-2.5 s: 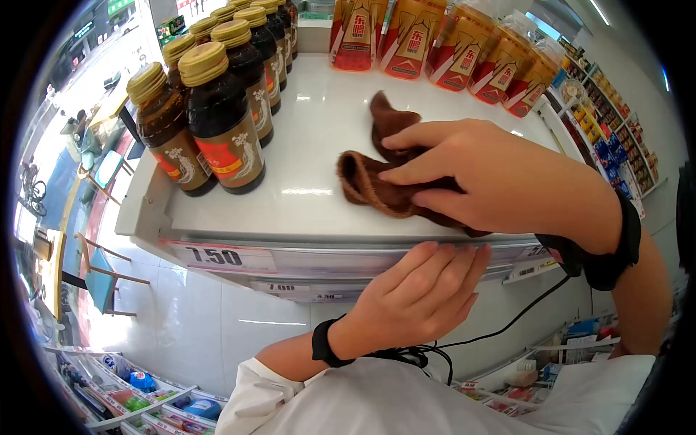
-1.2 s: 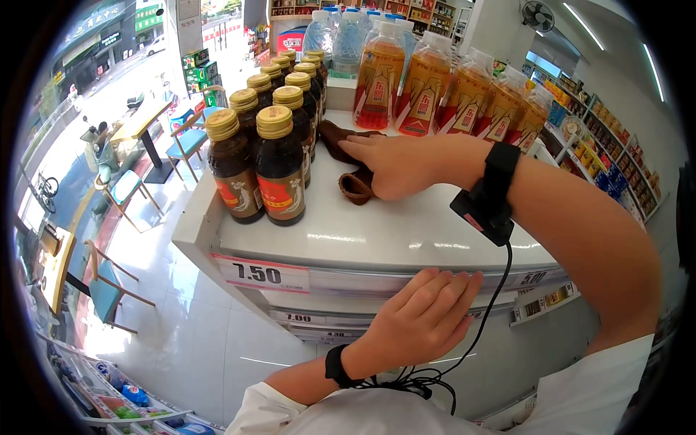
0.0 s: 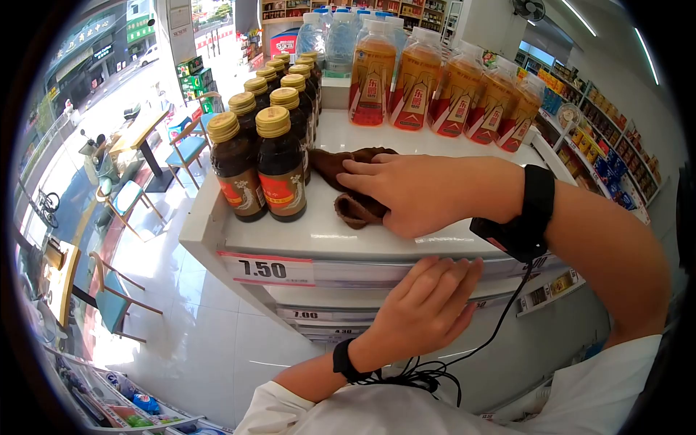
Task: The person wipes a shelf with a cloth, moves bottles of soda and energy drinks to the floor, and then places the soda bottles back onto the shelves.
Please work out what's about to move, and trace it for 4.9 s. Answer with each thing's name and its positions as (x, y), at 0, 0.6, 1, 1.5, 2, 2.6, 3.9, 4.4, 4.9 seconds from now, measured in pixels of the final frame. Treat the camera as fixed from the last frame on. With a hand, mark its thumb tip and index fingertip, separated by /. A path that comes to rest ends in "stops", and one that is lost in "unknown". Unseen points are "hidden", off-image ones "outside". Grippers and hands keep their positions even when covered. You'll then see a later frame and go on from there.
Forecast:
brown cleaning cloth: (355, 187) (462, 168) (453, 166) (488, 181) (498, 209) (551, 212) (541, 195) (579, 215) (577, 213)
left hand: (466, 302)/(477, 264) (465, 302)/(479, 265) (463, 300)/(478, 264) (463, 293)/(476, 259) (463, 293)/(476, 259) (520, 274)/(532, 230) (550, 215)/(518, 181) (578, 241)/(578, 222) (572, 238)/(578, 212)
right hand: (400, 210)/(359, 174) (491, 185)/(459, 166) (473, 178)/(457, 149) (472, 195)/(452, 179) (528, 217)/(505, 211) (603, 240)/(600, 227) (591, 250)/(593, 243) stops

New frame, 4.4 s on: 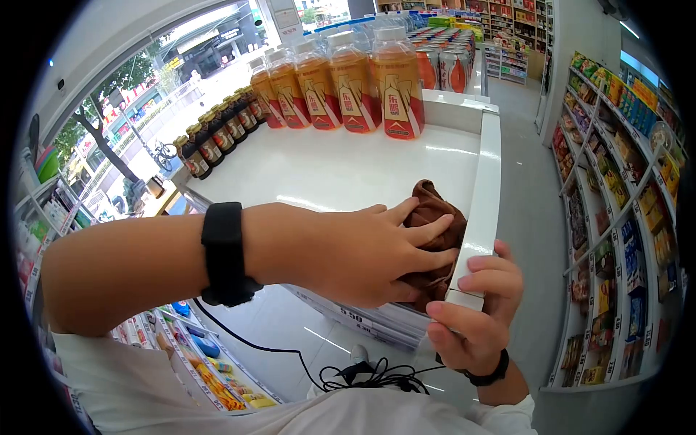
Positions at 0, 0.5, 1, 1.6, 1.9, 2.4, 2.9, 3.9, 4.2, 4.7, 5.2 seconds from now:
brown cleaning cloth: (435, 241) (441, 238) (389, 223) (268, 168) (273, 178) (394, 236) (431, 267) (411, 294) (397, 317) (428, 283) (421, 241)
left hand: (409, 288)/(446, 259) (415, 281)/(462, 240) (360, 252)/(401, 235) (252, 181)/(280, 162) (250, 188)/(291, 173) (340, 244)/(407, 239) (391, 259)/(433, 254) (399, 326)/(434, 296) (398, 336)/(424, 310) (402, 300)/(425, 270) (401, 286)/(420, 268)
right hand: (422, 323)/(432, 317) (423, 324)/(435, 313) (429, 323)/(441, 305) (430, 323)/(443, 305) (431, 324)/(445, 304) (433, 325)/(444, 301) (433, 326)/(458, 287) (450, 321)/(466, 284) (506, 291)/(511, 264) (487, 306)/(489, 291) (467, 298)/(476, 276)

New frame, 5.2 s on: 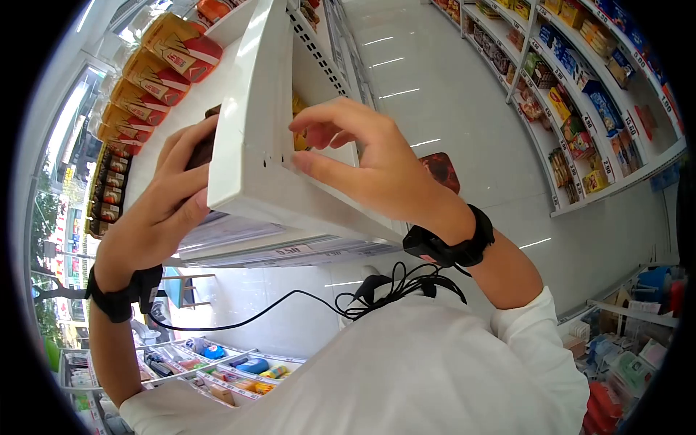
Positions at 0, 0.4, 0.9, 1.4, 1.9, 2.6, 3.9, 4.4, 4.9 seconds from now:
brown cleaning cloth: (203, 144) (208, 147) (192, 166) (209, 157) (190, 153) (202, 146) (250, 57) (257, 46) (258, 44)
left hand: (215, 197)/(237, 166) (217, 200)/(244, 169) (187, 193)/(213, 146) (204, 197)/(218, 123) (209, 258)/(188, 186) (197, 202)/(198, 147) (225, 64)/(245, 48) (232, 47)/(254, 30) (236, 40)/(251, 28)
right hand: (305, 158)/(297, 130) (280, 158)/(273, 116) (265, 145)/(266, 120) (283, 105)/(282, 104) (296, 131)/(295, 83) (283, 125)/(290, 74) (292, 49)/(298, 37) (291, 28)/(295, 21) (290, 23)/(288, 17)

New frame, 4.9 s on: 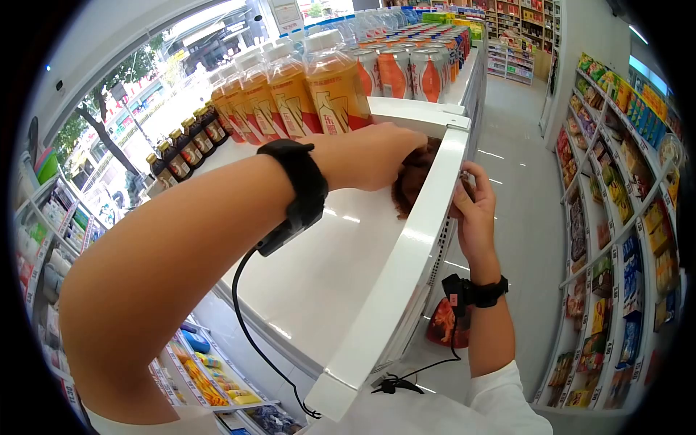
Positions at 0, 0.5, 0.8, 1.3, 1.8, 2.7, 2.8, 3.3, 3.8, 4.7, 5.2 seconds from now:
brown cleaning cloth: (413, 179) (418, 183) (417, 178) (413, 182) (379, 235) (316, 329) (309, 333) (326, 344) (307, 311) (210, 201) (196, 191)
left hand: (398, 159)/(417, 152) (410, 192)/(432, 147) (412, 191)/(445, 153) (411, 187)/(445, 162) (357, 224)/(395, 212) (295, 334)/(325, 315) (305, 347)/(319, 322) (317, 352)/(327, 311) (272, 296)/(308, 263) (196, 196)/(219, 177) (185, 191)/(203, 173)
right hand: (453, 179)/(454, 164) (455, 181)/(463, 154) (451, 183)/(452, 161) (454, 186)/(452, 164) (434, 236)/(437, 207) (389, 349)/(394, 307) (390, 354)/(392, 313) (326, 431)/(317, 393) (318, 414)/(325, 415) outside/(353, 417) (379, 434)/(379, 422)

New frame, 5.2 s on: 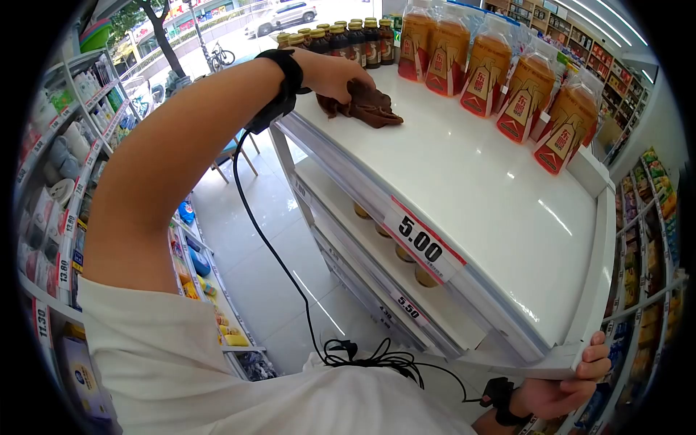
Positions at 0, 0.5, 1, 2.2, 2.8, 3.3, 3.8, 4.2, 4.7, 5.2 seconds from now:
brown cleaning cloth: (363, 104) (348, 110) (427, 156) (354, 108) (353, 114) (376, 132) (374, 134) (376, 135) (395, 148) (436, 187)
left hand: (343, 97)/(370, 88) (332, 105)/(348, 90) (420, 156)/(422, 130) (340, 101)/(353, 89) (328, 126)/(355, 95) (341, 138)/(379, 108) (333, 139)/(378, 107) (336, 139)/(382, 112) (354, 149)/(402, 125) (403, 181)/(447, 158)
right hand: (582, 388)/(565, 386) (581, 388)/(565, 387) (577, 412)/(564, 391) (579, 407)/(562, 387) (582, 404)/(562, 388) (576, 411)/(560, 394) (581, 407)/(560, 390) (579, 414)/(562, 398) (583, 396)/(567, 389) (585, 396)/(570, 392)

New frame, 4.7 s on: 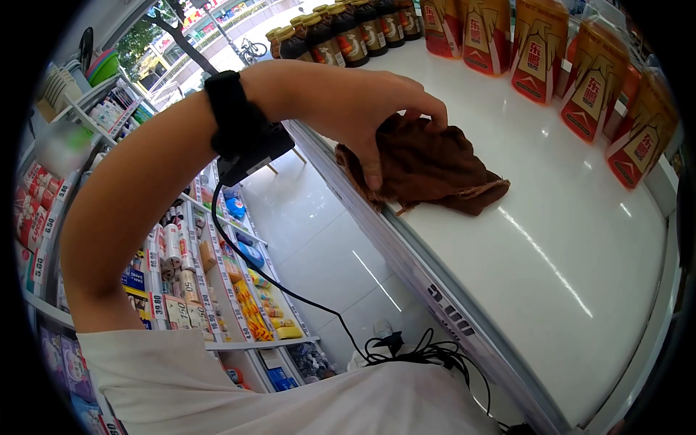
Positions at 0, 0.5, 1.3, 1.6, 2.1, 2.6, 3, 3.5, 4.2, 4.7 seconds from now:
brown cleaning cloth: (424, 165) (480, 227) (395, 130) (394, 131) (407, 145) (489, 240) (560, 311) (600, 376) (605, 363) outside
left hand: (369, 173)/(433, 131) (433, 222)/(496, 180) (340, 147)/(396, 96) (340, 155)/(391, 96) (352, 165)/(409, 105) (426, 219)/(511, 188) (519, 305)/(582, 273) (578, 385)/(616, 334) (600, 369)/(622, 337) outside

